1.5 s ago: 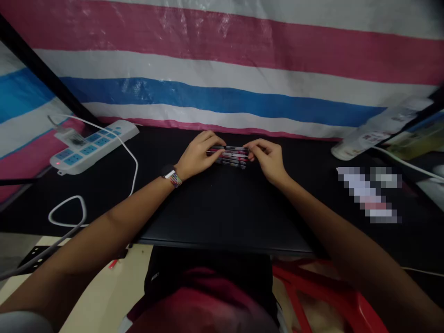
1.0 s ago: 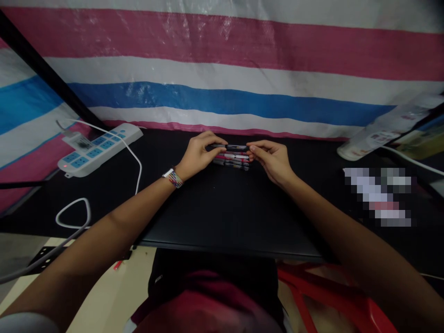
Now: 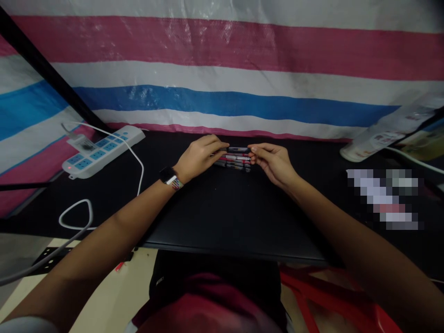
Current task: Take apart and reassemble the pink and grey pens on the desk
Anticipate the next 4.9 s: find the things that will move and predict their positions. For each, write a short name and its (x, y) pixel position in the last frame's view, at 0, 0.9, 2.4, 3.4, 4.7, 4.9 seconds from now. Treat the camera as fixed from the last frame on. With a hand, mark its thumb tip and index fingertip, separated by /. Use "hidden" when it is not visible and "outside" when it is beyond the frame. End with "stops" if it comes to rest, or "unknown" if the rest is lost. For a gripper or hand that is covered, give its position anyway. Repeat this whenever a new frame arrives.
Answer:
grey pen: (233, 150) (235, 146) (245, 140) (236, 146) stops
left hand: (226, 150)/(230, 146) (224, 142)/(223, 150) (211, 139)/(212, 136) (220, 144)/(220, 144) (224, 144)/(225, 140) (224, 151)/(225, 136)
right hand: (248, 148)/(248, 146) (251, 146)/(252, 144) (262, 140)/(262, 140) (251, 148)/(252, 145) stops

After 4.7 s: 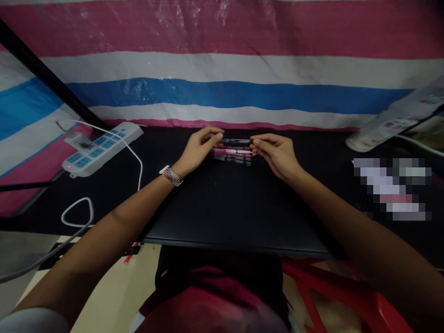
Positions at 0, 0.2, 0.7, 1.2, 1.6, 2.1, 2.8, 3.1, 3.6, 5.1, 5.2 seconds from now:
grey pen: (236, 141) (235, 141) (235, 140) (238, 136) (239, 135) (239, 135) (241, 132) (240, 133) (239, 131) (231, 145) (231, 146)
right hand: (250, 140)/(252, 138) (251, 140)/(252, 138) (251, 139)/(252, 138) (261, 131)/(252, 131) (264, 134)/(258, 128) (263, 132)/(254, 129) (262, 129)/(252, 125) (262, 127)/(252, 126) (265, 126)/(252, 125) (243, 138)/(238, 131) (242, 141)/(237, 132)

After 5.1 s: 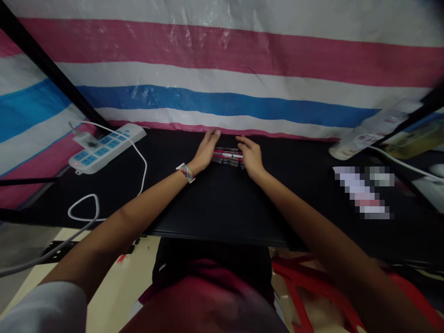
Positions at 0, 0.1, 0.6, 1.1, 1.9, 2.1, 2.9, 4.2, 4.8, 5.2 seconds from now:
grey pen: (228, 149) (228, 151) (228, 167) stops
grey pen: (228, 166) (228, 167) (227, 186) (224, 186) (230, 157) (232, 144) (230, 145) (231, 144) (239, 142) (240, 142)
grey pen: (228, 162) (228, 164) (227, 182) stops
pink and grey pen: (228, 152) (228, 154) (228, 170) stops
pink and white pen: (228, 155) (228, 157) (228, 174) stops
pink and grey pen: (228, 158) (228, 161) (228, 179) stops
right hand: (239, 144)/(235, 137) (238, 147)/(233, 138) (241, 163)/(234, 154) (231, 194)/(222, 191) (239, 157)/(238, 159) (245, 142)/(243, 143) (244, 147)/(244, 144) (251, 144)/(251, 142) (254, 145)/(255, 141) (254, 144)/(255, 141)

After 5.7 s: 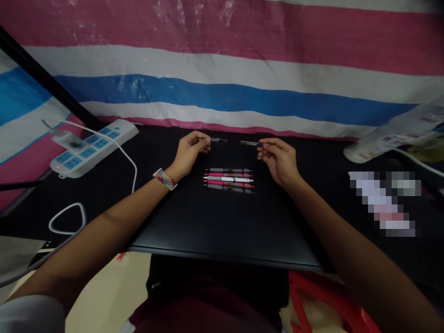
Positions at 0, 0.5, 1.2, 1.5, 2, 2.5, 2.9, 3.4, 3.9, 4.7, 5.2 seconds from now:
grey pen: (243, 142) (232, 150) (233, 150) (233, 149) (234, 151) (236, 147) stops
left hand: (210, 139)/(208, 140) (220, 140)/(213, 157) (221, 149)/(223, 142) (223, 143)/(221, 153) (224, 153)/(223, 149) (224, 150)/(221, 146) stops
right hand: (261, 144)/(261, 141) (249, 151)/(249, 146) (250, 150)/(251, 146) (250, 150)/(250, 146) (252, 151)/(252, 147) (263, 143)/(253, 139) (264, 143)/(257, 137) (265, 144)/(257, 139) stops

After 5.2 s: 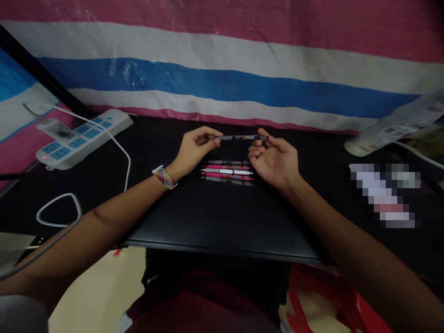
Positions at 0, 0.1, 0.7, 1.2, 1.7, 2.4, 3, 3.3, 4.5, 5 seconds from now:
grey pen: (239, 138) (237, 137) (233, 148) (230, 159) stops
grey pen: (228, 180) (228, 180) (228, 180) (228, 180) (228, 180) (224, 181) (220, 190) (229, 162) (232, 144) (232, 145)
left hand: (223, 142)/(221, 137) (222, 141)/(220, 136) (222, 147)/(223, 145) (218, 158)/(222, 158) (218, 157)/(223, 158) (221, 149)/(223, 154) (220, 144)/(223, 150) (232, 156)/(228, 161) (220, 134)/(213, 155) (221, 134)/(214, 152)
right hand: (265, 136)/(261, 131) (265, 135)/(260, 131) (245, 147)/(241, 147) (245, 159)/(238, 161) (244, 159)/(239, 160) (224, 184)/(220, 187) (222, 189)/(217, 191) (237, 164)/(229, 162) (248, 144)/(249, 141) (249, 144)/(250, 142)

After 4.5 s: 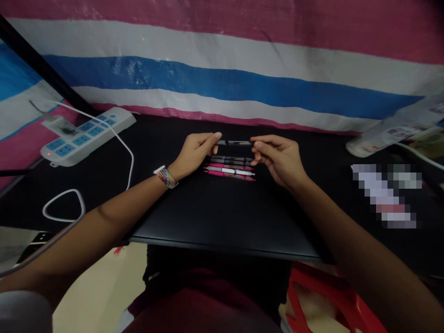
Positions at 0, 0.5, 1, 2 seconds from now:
grey pen: (234, 142) (234, 144) (238, 140) (246, 135)
left hand: (223, 132)/(216, 154) (224, 133)/(216, 150) (225, 137)/(221, 140) (212, 126)/(209, 132)
right hand: (251, 143)/(252, 140) (252, 143)/(252, 141) (255, 141)/(256, 139) (265, 137)/(267, 135)

